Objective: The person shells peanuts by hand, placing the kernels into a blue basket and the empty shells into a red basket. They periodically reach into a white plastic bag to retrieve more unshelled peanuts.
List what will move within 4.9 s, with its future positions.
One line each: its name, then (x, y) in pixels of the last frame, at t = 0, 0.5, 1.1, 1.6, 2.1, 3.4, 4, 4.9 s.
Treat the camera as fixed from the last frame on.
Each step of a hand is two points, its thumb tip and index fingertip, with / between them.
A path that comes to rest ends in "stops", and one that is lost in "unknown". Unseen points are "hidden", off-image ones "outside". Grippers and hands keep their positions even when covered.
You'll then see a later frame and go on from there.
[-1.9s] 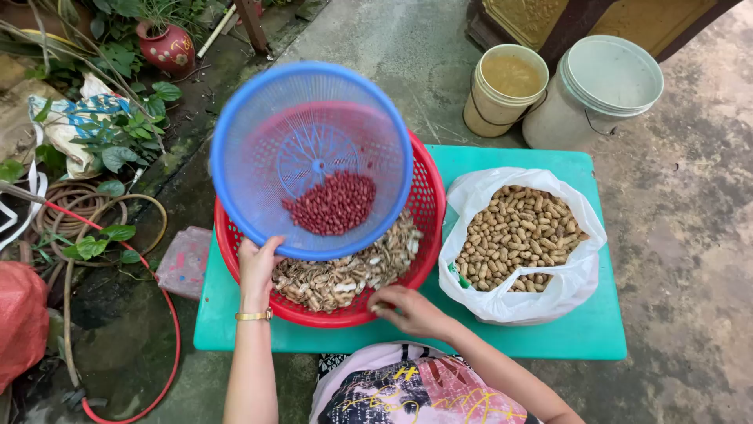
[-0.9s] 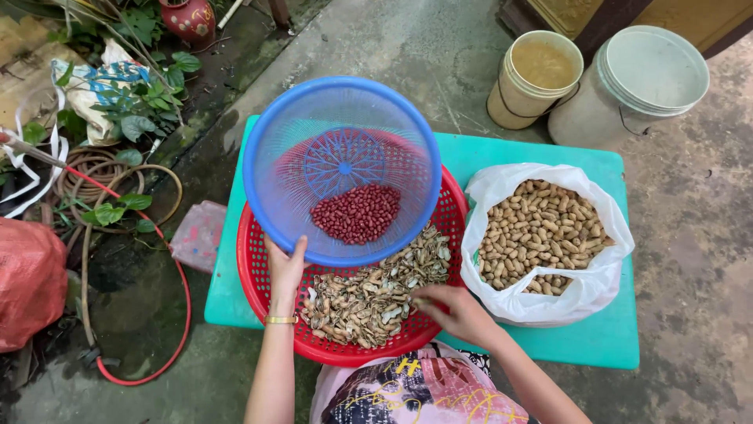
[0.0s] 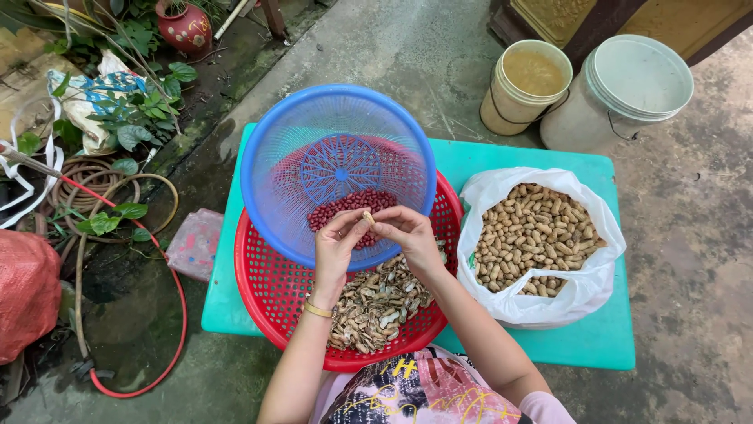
peanut pod: (368, 218) (365, 212) (369, 211) (365, 189) (366, 188) (366, 194) (377, 181) hidden
left hand: (365, 223)/(365, 209) (364, 212)/(363, 203) (365, 215)/(364, 209) (360, 192)/(361, 186) (355, 186)/(363, 180) (364, 202)/(361, 192) (346, 189)/(344, 180) (419, 260)/(423, 247)
right hand: (378, 226)/(377, 218) (374, 223)/(371, 212) (375, 213)/(370, 208) (369, 190)/(367, 187) (377, 187)/(373, 182) (373, 199)/(370, 200) (381, 188)/(381, 183) (507, 262)/(506, 251)

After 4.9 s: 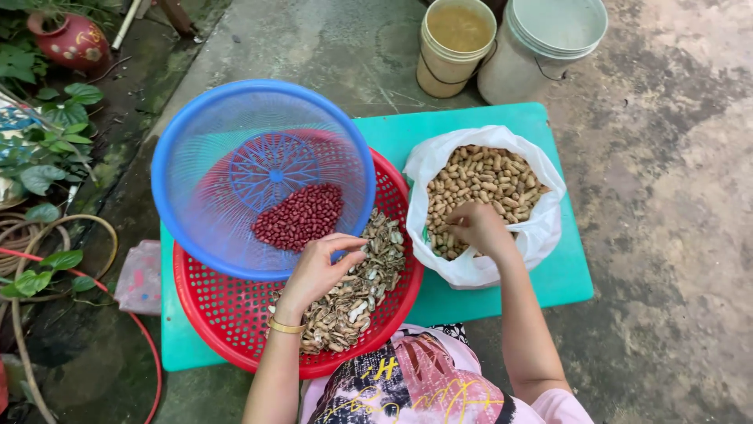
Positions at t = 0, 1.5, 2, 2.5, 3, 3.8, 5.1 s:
peanut pod: hidden (331, 235) (306, 233) (296, 200) (329, 218) hidden hidden
left hand: (362, 255)/(364, 241) (328, 243)/(327, 233) (308, 238)/(302, 228) (280, 205)/(278, 196) (261, 209)/(258, 205) (358, 247)/(357, 233) (323, 218)/(323, 210)
right hand: (454, 233)/(451, 222) (343, 235)/(343, 233) (317, 234)/(309, 225) (309, 193)/(304, 191) (335, 223)/(334, 216) (444, 204)/(443, 194) (339, 219)/(334, 211)

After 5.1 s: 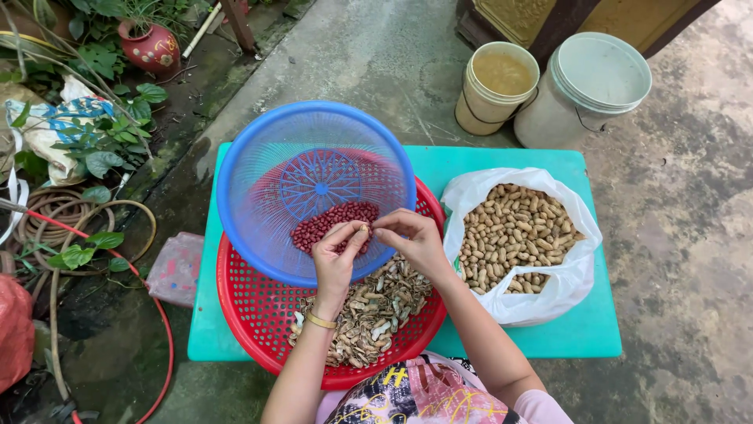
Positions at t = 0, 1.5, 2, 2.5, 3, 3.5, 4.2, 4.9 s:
peanut pod: (368, 228) (345, 211) (344, 196) hidden hidden hidden hidden hidden
peanut pod: hidden hidden hidden hidden hidden (429, 240) (369, 228) (351, 224)
left hand: (365, 232)/(366, 224) (336, 209)/(352, 213) (338, 195)/(341, 200) (375, 264)/(375, 262) (418, 268)/(417, 264) (421, 245)/(424, 235) (366, 234)/(369, 222) (351, 230)/(349, 221)
right hand: (380, 235)/(376, 227) (352, 213)/(344, 206) (358, 206)/(347, 192) (457, 215)/(455, 205) (487, 216)/(487, 207) (435, 246)/(431, 230) (379, 233)/(377, 228) (360, 226)/(353, 218)

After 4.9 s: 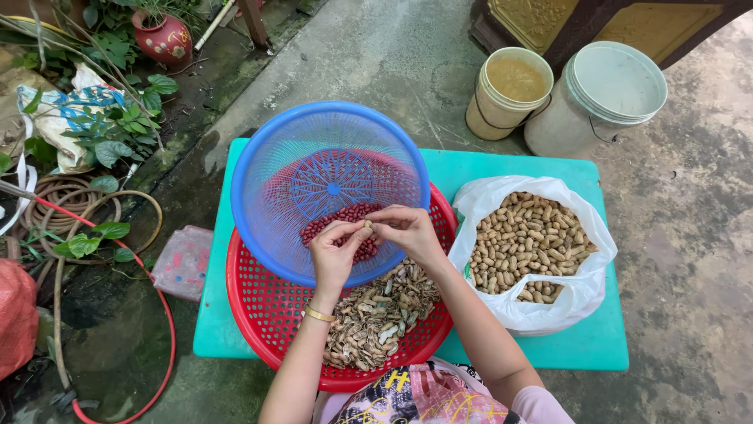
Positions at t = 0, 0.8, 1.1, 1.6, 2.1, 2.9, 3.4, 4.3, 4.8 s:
peanut pod: (367, 224) (364, 212) (371, 206) hidden hidden hidden hidden hidden hidden
peanut pod: hidden hidden hidden hidden hidden (424, 259) (386, 239) (384, 210) hidden
left hand: (367, 230)/(365, 221) (353, 212)/(356, 204) (341, 208)/(340, 203) (390, 262)/(394, 248) (422, 269)/(425, 258) (425, 265)/(428, 252) (383, 244)/(383, 232) (343, 214)/(337, 200) (388, 254)/(389, 245)
right hand: (377, 227)/(370, 218) (375, 206)/(370, 202) (376, 207)/(373, 201) (445, 272)/(434, 254) (480, 233)/(484, 227) (433, 259)/(427, 263) (397, 246)/(392, 236) (388, 215)/(388, 209) (510, 246)/(510, 238)

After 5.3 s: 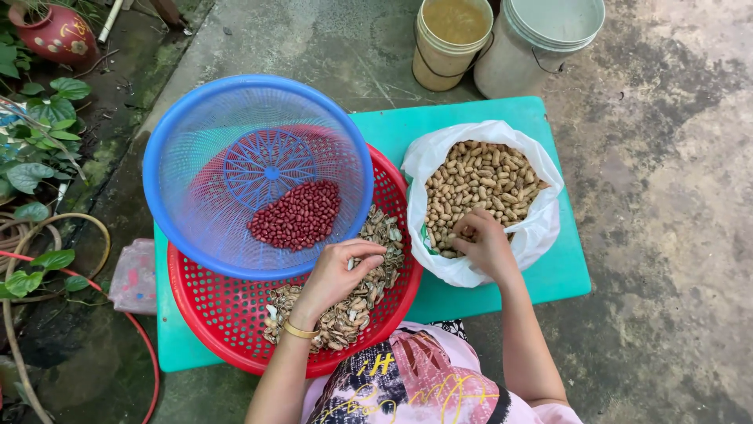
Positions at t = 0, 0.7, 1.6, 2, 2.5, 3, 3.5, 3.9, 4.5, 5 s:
peanut pod: hidden (343, 232) (295, 221) (292, 199) (329, 244) hidden hidden hidden hidden hidden
peanut pod: hidden hidden hidden hidden hidden hidden (413, 230) (348, 229) (305, 230) (299, 229)
left hand: (380, 260)/(383, 249) (343, 237)/(339, 226) (296, 223)/(292, 216) (272, 202)/(273, 195) (278, 235)/(280, 224) (353, 249)/(357, 241) (404, 252)/(398, 230) (343, 238)/(341, 224) (302, 235)/(299, 222) (304, 235)/(303, 233)
right hand: (452, 242)/(458, 232) (359, 234)/(358, 238) (301, 223)/(291, 216) (300, 185)/(294, 180) (330, 238)/(323, 233) (465, 221)/(465, 211) (415, 230)/(421, 229) (362, 224)/(356, 228) (308, 231)/(296, 220) (306, 225)/(302, 226)

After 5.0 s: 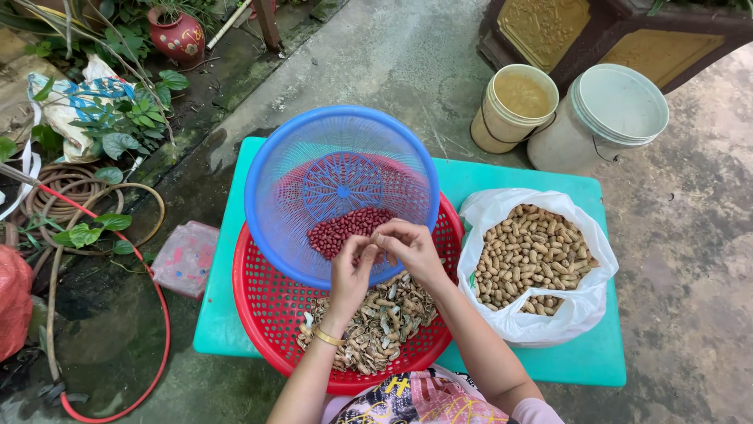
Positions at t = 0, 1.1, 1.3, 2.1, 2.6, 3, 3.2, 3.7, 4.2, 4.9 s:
peanut pod: (373, 240) (363, 210) (363, 209) (359, 212) (358, 212) (366, 220) (366, 218) (375, 215) (366, 205) hidden
left hand: (377, 247)/(374, 245) (357, 209)/(370, 213) (354, 209)/(368, 214) (349, 207)/(346, 208) (350, 211)/(355, 209) (364, 217)/(364, 213) (363, 216)/(364, 211) (369, 216)/(370, 212) (360, 211)/(360, 204) (420, 268)/(419, 261)
right hand: (381, 238)/(376, 239) (369, 210)/(362, 205) (369, 210)/(362, 204) (384, 214)/(378, 214) (373, 221)/(366, 217) (369, 230)/(370, 222) (370, 226)/(369, 220) (380, 214)/(375, 213) (398, 214)/(391, 218) (518, 263)/(514, 253)

